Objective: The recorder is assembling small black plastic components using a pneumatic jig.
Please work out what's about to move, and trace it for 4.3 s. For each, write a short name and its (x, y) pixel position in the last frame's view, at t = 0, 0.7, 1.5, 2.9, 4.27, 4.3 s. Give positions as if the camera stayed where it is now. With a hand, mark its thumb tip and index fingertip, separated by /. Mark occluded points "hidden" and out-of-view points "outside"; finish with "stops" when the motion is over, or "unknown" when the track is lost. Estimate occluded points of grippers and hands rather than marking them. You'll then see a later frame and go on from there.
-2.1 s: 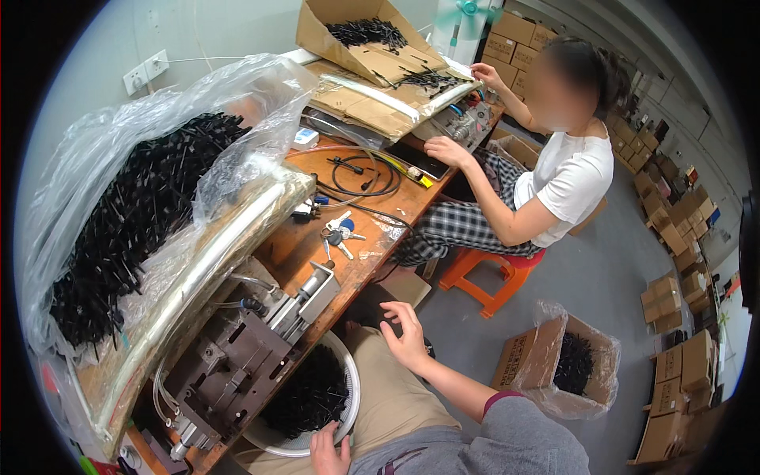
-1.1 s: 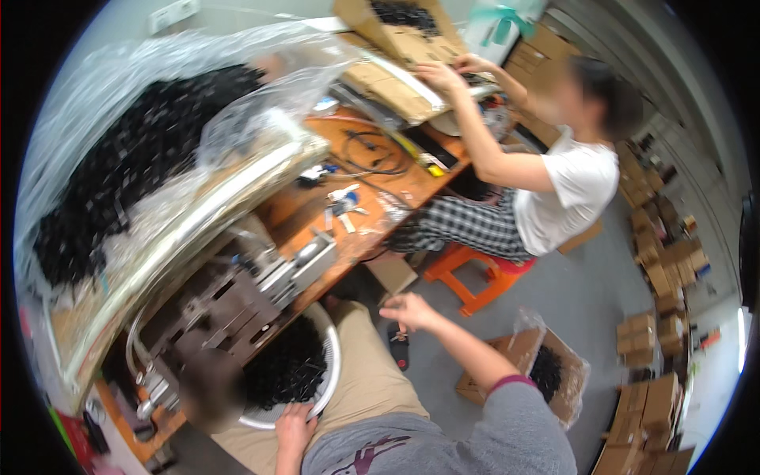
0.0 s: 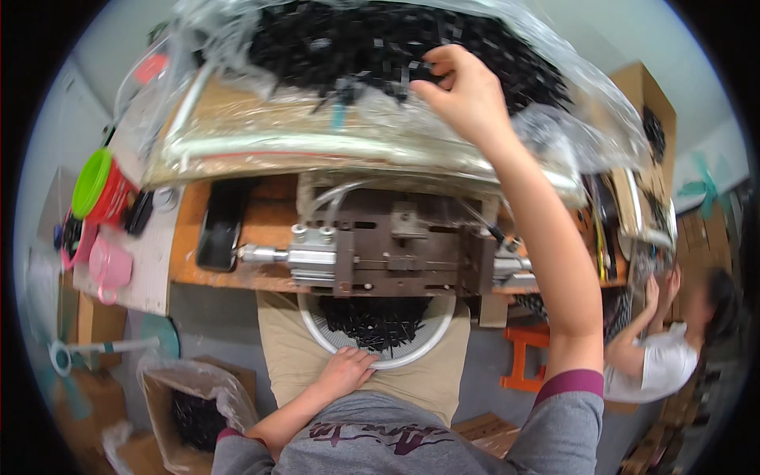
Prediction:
bunch of black plastic stems: hidden hidden hidden (481, 169) (442, 321) (452, 329)
left hand: (373, 372)/(378, 359) (382, 370)/(385, 359) (377, 380)/(382, 367) (373, 342)/(377, 317) (391, 330)/(397, 313) (396, 332)/(401, 315)
right hand: (416, 86)/(434, 62) (414, 66)/(445, 34) (466, 132)/(473, 92) (483, 208)/(472, 203) (443, 332)/(435, 328) (448, 338)/(442, 334)

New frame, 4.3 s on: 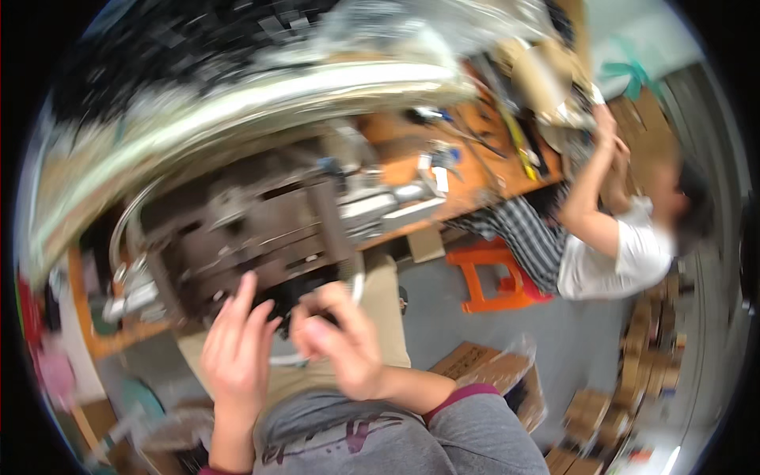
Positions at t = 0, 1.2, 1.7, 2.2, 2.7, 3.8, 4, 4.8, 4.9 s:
bunch of black plastic stems: (311, 311) (324, 304) (286, 292) (325, 293) (324, 295) (358, 312) (347, 302) (347, 274) (364, 279)
black plastic stem: hidden hidden hidden (223, 266) (237, 240) hidden hidden hidden hidden
black plastic stem: hidden hidden hidden hidden hidden (236, 247) (256, 290) hidden hidden
black plastic stem: hidden hidden hidden hidden hidden hidden hidden (227, 292) (227, 266)
left hand: (271, 327)/(261, 309) (270, 313)/(258, 294) (291, 353)/(281, 336) (257, 334)/(246, 308) (262, 308)/(254, 288) (265, 319)/(259, 301) (286, 356)/(272, 332) (277, 341)/(258, 319) (271, 323)/(255, 304)
right hand: (309, 326)/(302, 322) (320, 306)/(311, 301) (283, 309)/(275, 313) (323, 291)/(317, 310) (316, 307)/(313, 315) (352, 320)/(335, 328) (336, 301)/(320, 306) (320, 282)/(303, 272) (342, 283)/(325, 276)

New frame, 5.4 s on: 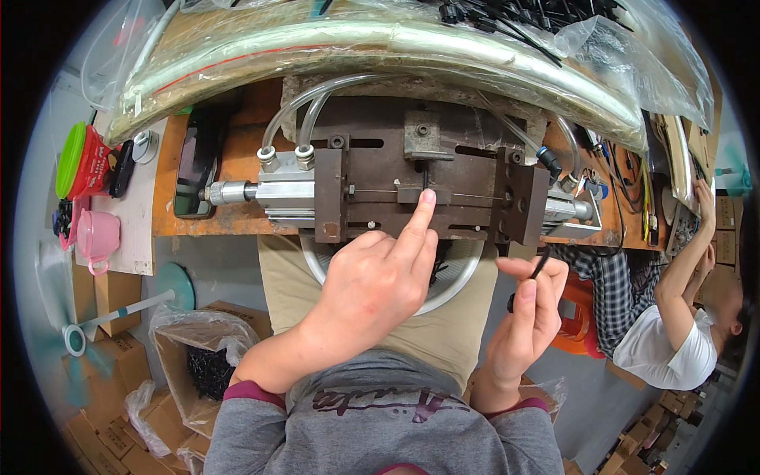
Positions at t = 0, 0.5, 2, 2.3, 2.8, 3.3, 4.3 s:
bunch of black plastic stems: (532, 275) (502, 249) hidden hidden hidden hidden hidden
black plastic stem: (426, 183) (425, 205) hidden hidden hidden hidden hidden
black plastic stem: hidden hidden hidden (451, 305) (425, 188) (425, 181) hidden
black plastic stem with cap: hidden hidden (516, 191) (469, 248) (538, 277) (539, 275) (381, 281)
left hand: (416, 262)/(418, 237) (451, 324)/(471, 296) (424, 274)/(423, 252) (430, 323)/(439, 296) (417, 273)/(423, 248) (416, 261)/(419, 242) (386, 314)/(411, 291)
right hand: (528, 280)/(510, 263) (475, 271)/(467, 255) (537, 171)/(533, 140) (453, 285)/(453, 263) (491, 298)/(537, 253) (534, 348)/(554, 286) (611, 295)/(626, 292)

